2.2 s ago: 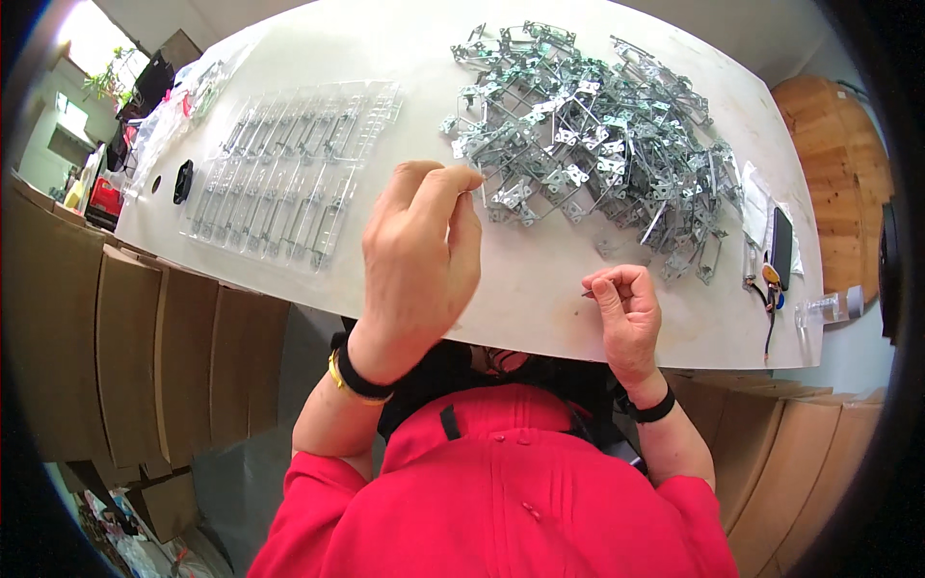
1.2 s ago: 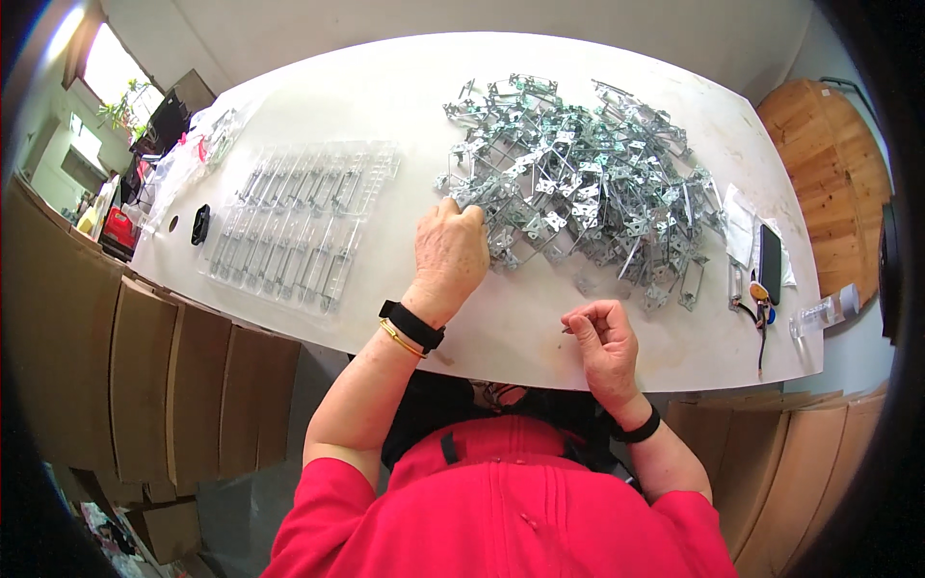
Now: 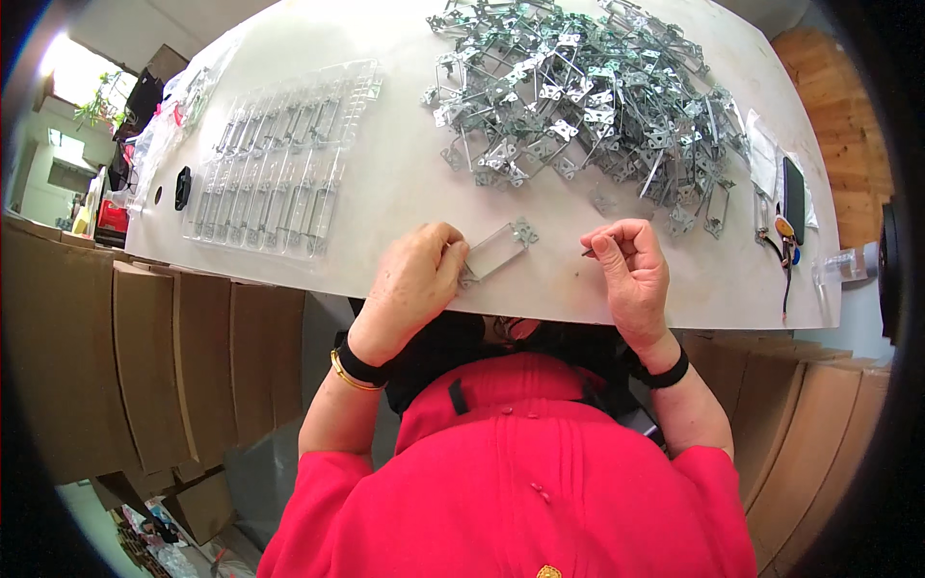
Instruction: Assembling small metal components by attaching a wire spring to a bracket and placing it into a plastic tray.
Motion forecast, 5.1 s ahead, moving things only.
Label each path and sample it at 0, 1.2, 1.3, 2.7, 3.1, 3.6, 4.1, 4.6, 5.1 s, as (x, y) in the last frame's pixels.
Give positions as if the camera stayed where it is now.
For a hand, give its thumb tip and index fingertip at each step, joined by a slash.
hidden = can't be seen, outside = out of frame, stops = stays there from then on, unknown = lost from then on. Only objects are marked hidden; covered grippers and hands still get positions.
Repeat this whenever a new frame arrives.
metal wire frame with end brackets: (496, 251) (505, 239) (505, 239) (513, 227) (526, 250) stops
left hand: (458, 243)/(453, 240) (519, 296)/(517, 260) (519, 299)/(518, 262) (481, 232)/(482, 217) (489, 249)/(494, 231) stops

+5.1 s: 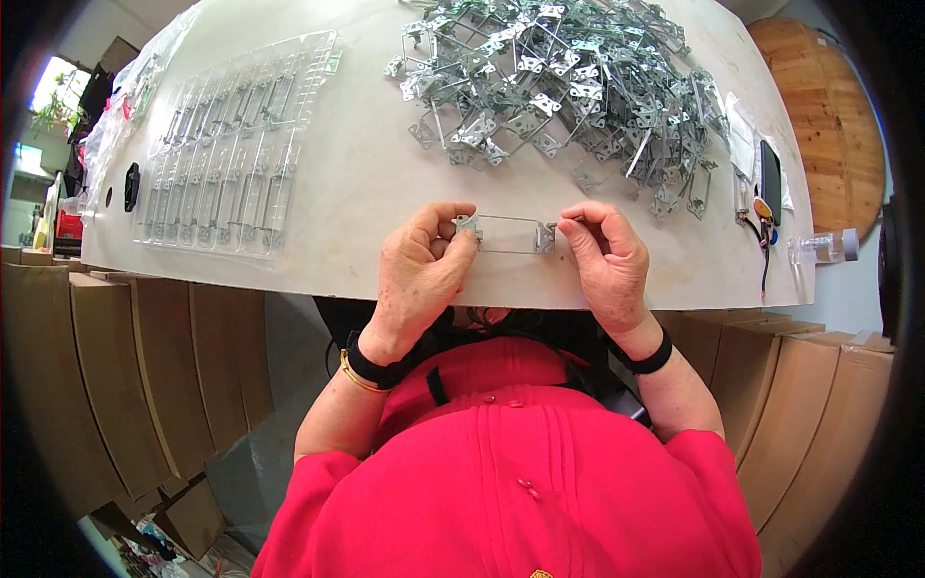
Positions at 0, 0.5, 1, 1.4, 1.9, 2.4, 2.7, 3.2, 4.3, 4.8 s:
left hand: (468, 232)/(471, 214) (468, 233)/(471, 213) (467, 233)/(470, 212) (468, 233)/(471, 214) (468, 235)/(470, 215) (467, 233)/(470, 213) (466, 233)/(469, 213) (468, 234)/(469, 214) (464, 229)/(462, 205) (464, 230)/(458, 201)

